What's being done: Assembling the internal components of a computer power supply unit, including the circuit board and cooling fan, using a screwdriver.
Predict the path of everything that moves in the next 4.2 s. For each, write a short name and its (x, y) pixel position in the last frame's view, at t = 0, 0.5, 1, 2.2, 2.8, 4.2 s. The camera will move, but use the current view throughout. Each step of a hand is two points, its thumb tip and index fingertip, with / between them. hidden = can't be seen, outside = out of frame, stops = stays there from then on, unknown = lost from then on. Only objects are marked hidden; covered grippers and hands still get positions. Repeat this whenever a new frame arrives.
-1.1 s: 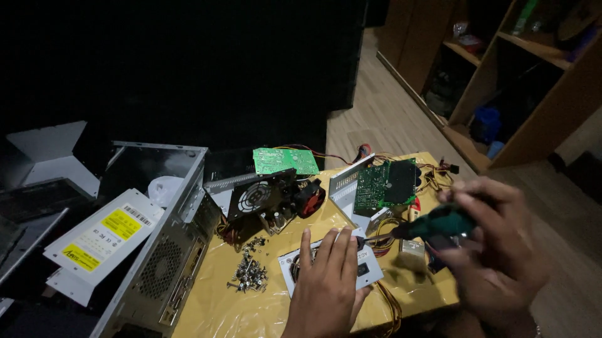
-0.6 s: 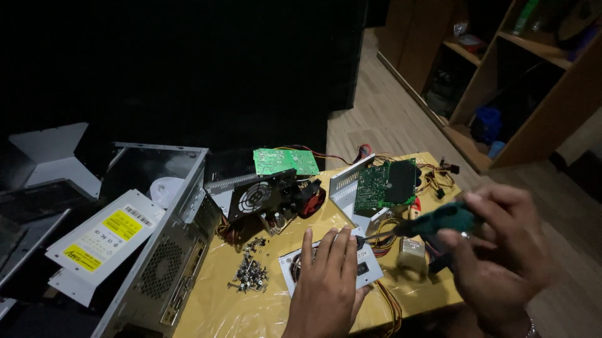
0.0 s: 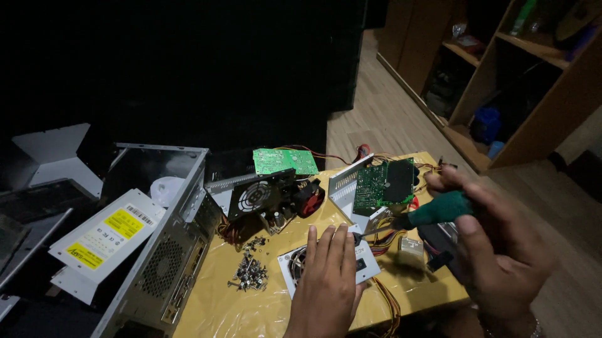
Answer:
green-handled screwdriver: (425, 214) (425, 212) (425, 214) (430, 219) (430, 218) (410, 250)
left hand: (369, 287)/(351, 235) (382, 269)/(353, 232) (375, 260)/(353, 232) (366, 245)/(355, 229) (364, 245)/(358, 232) (351, 248)/(354, 232)
right hand: (463, 219)/(468, 187) (452, 217)/(468, 186) (454, 220)/(473, 192) (440, 220)/(470, 189) (446, 222)/(481, 192) (422, 263)/(446, 255)

